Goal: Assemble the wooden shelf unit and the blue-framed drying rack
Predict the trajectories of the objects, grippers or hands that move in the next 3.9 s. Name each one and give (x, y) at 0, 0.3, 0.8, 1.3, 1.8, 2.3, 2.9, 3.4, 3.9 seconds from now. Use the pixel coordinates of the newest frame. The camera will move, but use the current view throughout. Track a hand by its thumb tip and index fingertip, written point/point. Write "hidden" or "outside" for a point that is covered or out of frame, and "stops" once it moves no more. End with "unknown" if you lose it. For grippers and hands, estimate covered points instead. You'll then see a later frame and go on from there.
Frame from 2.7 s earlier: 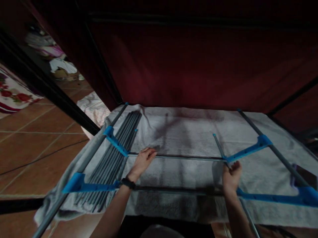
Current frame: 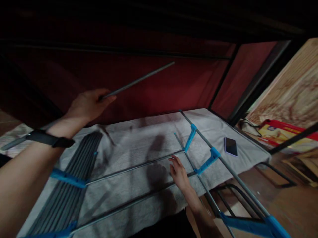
drying rack frame with blue connectors: (149, 186) (149, 186) (149, 186) (149, 186) (149, 186) (149, 186) (162, 181) (162, 179) (159, 181)
gray metal rod: (93, 129) (127, 128) (134, 163) (146, 178) (141, 176) (146, 166) (142, 159) (139, 153) (134, 149)
right hand: (173, 166)/(168, 160) (174, 165)/(170, 158) (176, 164)/(174, 160) (184, 156)/(184, 154) (187, 156)/(189, 153) (193, 147)/(197, 140) (193, 138)/(197, 130) stops

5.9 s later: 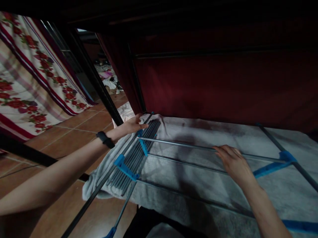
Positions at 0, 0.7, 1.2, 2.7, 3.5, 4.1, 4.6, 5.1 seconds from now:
drying rack frame with blue connectors: (184, 188) (181, 186) (181, 187) (181, 182) (183, 184) (201, 186) (212, 186) (207, 189)
gray metal rod: (206, 148) (210, 149) (209, 148) (207, 151) (208, 150) (194, 141) stops
left hand: (150, 127)/(148, 120) (145, 133)/(143, 131) (145, 135)/(145, 131) (143, 126)/(144, 134) (145, 125)/(144, 134) unknown
right hand: (217, 155)/(211, 148) (221, 156)/(214, 148) (222, 156)/(214, 147) (178, 146)/(181, 147) (176, 143)/(179, 147) (212, 174)/(209, 162) (248, 186)/(260, 176) (245, 180)/(245, 170)

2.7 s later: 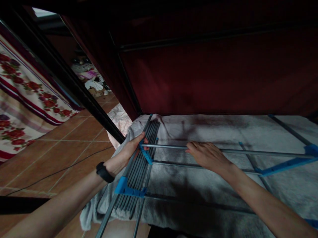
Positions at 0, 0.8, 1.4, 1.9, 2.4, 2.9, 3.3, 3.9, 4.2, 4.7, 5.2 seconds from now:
drying rack frame with blue connectors: (199, 195) (201, 197) (218, 191) (227, 187) (221, 190) (219, 190) (219, 183) (248, 198) (241, 197) (240, 195) (208, 200)
gray metal rod: (219, 151) (219, 149) (202, 141) (202, 141) (202, 141) (202, 141) (202, 141) (196, 145) (189, 144) (185, 143) (208, 148)
right hand: (188, 151)/(191, 152) (186, 149)/(190, 152) (230, 179)/(226, 166) (264, 181)/(275, 170) (259, 175)/(257, 164) (257, 175)/(256, 167) (255, 173)/(257, 163) (294, 147)/(285, 142) (293, 146)/(281, 144) (293, 147)/(282, 146) unknown

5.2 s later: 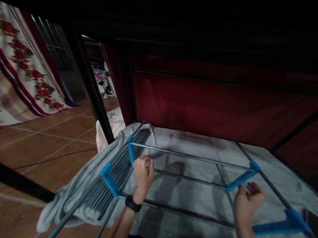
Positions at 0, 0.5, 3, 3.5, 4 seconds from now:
drying rack frame with blue connectors: (179, 202) (174, 200) (176, 199) (177, 201) (174, 196)
left hand: (151, 160)/(150, 157) (136, 149)/(133, 145) (139, 164)/(134, 160) unknown

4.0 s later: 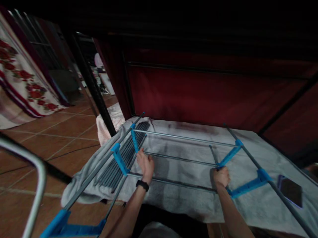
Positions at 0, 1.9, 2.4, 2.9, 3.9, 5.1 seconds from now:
drying rack frame with blue connectors: (174, 177) (172, 179) (171, 176) (177, 176) (182, 176) (186, 174)
gray metal rod: hidden hidden hidden (153, 97) (179, 164) (173, 163)
right hand: (216, 169)/(221, 168) (216, 171)/(221, 171) (216, 170)/(219, 169) (216, 170)/(219, 167) (218, 172)/(220, 167) (217, 159)/(216, 161)

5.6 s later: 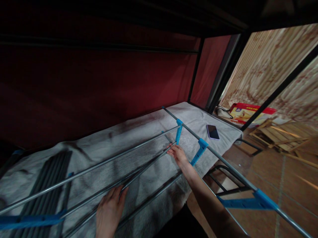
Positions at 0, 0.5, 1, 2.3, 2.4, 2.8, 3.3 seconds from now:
drying rack frame with blue connectors: (152, 185) (152, 185) (152, 185) (147, 186) (145, 189) (134, 207) (134, 207)
gray metal rod: (127, 185) (126, 180) (126, 179) (123, 177) (122, 178) (134, 173) (133, 175)
left hand: (126, 191)/(123, 187) (123, 187)/(122, 183) (123, 186)/(122, 182) (123, 177)/(125, 174) (123, 177)/(125, 175) (126, 180)/(128, 177) (97, 203)/(100, 192)
right hand: (170, 146)/(171, 146) (170, 145)/(170, 144) (170, 146)/(170, 144) (175, 152)/(178, 141) unknown

